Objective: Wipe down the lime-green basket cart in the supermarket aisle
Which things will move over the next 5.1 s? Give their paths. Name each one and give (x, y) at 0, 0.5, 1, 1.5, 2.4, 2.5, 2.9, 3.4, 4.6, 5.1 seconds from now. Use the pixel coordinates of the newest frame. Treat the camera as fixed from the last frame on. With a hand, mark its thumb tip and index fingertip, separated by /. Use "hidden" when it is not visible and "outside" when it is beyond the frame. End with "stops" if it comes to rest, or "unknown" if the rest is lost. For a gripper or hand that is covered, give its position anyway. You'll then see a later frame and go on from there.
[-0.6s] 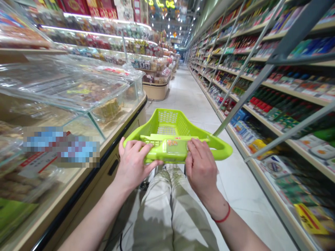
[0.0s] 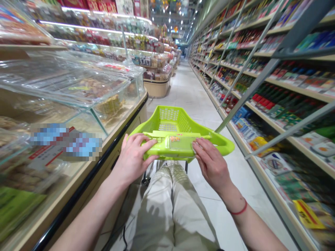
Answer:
small white wiping cloth: (197, 151) (181, 151) (202, 154) (178, 148) (190, 149) (183, 149) (181, 145) (178, 149) hidden (204, 163)
right hand: (197, 156)/(192, 144) (167, 157)/(157, 149) (199, 162)/(186, 156) (163, 159)/(154, 156) (180, 162)/(168, 156) (169, 162)/(160, 156) (165, 151)/(160, 146) (160, 156)/(155, 149) (175, 130)/(176, 137) (198, 133)/(194, 139)

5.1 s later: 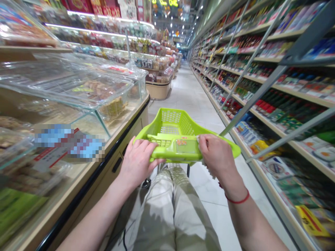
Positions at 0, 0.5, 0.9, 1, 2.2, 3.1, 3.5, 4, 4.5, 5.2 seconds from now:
small white wiping cloth: (208, 167) (186, 154) (200, 155) (206, 156) (211, 159) (208, 159) (193, 154) (208, 157) (213, 155) (211, 164)
right hand: (202, 137)/(197, 142) (170, 161)/(161, 149) (201, 164)/(194, 155) (202, 164)/(194, 155) (206, 170)/(193, 161) (205, 172)/(191, 164) (184, 168)/(171, 160) (201, 164)/(193, 155) (213, 156)/(207, 144) (210, 154)/(205, 145)

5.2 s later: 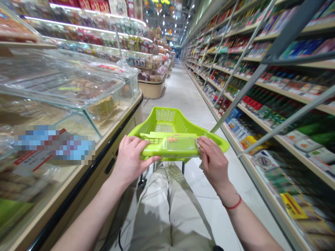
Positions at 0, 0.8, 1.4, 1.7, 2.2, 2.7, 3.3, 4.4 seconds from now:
small white wiping cloth: (202, 160) (209, 162) (231, 159) (227, 160) (195, 160) (217, 157) (195, 152) (185, 146)
right hand: (201, 150)/(196, 142) (210, 152)/(206, 144) (218, 135)/(215, 139) (220, 134)/(215, 137) (198, 156)/(198, 141) (214, 158)/(214, 145) (181, 157)/(173, 146) (163, 135)/(162, 139)

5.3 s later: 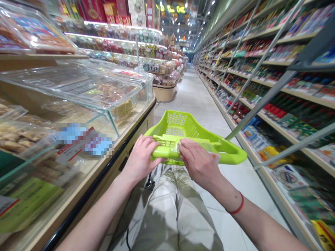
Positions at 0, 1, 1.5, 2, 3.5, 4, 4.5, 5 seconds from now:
small white wiping cloth: (197, 153) (179, 153) (195, 155) (177, 154) (178, 154) (186, 156) (176, 154) (206, 157)
left hand: (163, 156)/(162, 148) (159, 154)/(161, 148) (157, 155)/(162, 147) (155, 155)/(160, 147) (151, 153)/(159, 140) (152, 153)/(159, 142) stops
right hand: (183, 156)/(177, 147) (169, 163)/(159, 155) (194, 166)/(179, 159) (174, 158)/(164, 149) (170, 163)/(160, 152) (178, 169)/(166, 160) (170, 165)/(158, 157) (204, 167)/(189, 161)

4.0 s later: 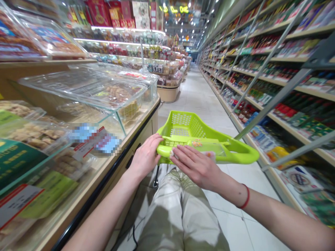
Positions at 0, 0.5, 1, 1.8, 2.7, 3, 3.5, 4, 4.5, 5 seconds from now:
small white wiping cloth: (192, 154) (182, 153) (211, 155) (189, 152) (179, 150) (183, 150) (201, 152) (177, 149) (211, 156) (178, 149)
left hand: (158, 152)/(165, 141) (156, 150)/(163, 142) (157, 151)/(163, 142) (154, 150)/(159, 146) (157, 150)/(162, 142) stops
right hand: (183, 166)/(172, 158) (176, 162)/(164, 154) (210, 165)/(195, 159) (182, 160)/(174, 151) (161, 153)/(156, 144) (175, 160)/(165, 151) (195, 164)/(183, 155) (164, 156)/(156, 145) (209, 167)/(195, 158) (163, 154)/(156, 144)

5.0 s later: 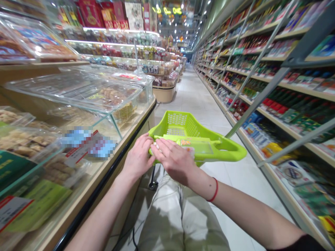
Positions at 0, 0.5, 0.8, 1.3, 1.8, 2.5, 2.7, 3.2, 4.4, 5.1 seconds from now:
small white wiping cloth: (174, 150) (199, 154) (180, 152) (178, 152) (206, 155) (177, 151) (178, 151) (198, 152) (182, 150) (179, 150)
left hand: (153, 151)/(156, 145) (152, 153)/(155, 147) (153, 152)/(156, 146) (153, 152)/(155, 147) (158, 154)/(156, 146) (155, 152)/(157, 146) (163, 154)/(156, 146) (164, 156)/(160, 143) (161, 153)/(160, 143) (164, 155)/(159, 143)
right hand: (160, 156)/(152, 146) (194, 165)/(181, 156) (170, 159)/(161, 150) (169, 160)/(162, 151) (201, 164)/(191, 155) (154, 151)/(156, 144) (165, 155)/(161, 146) (191, 158)/(183, 148) (162, 146)/(161, 146) (170, 154)/(164, 145)

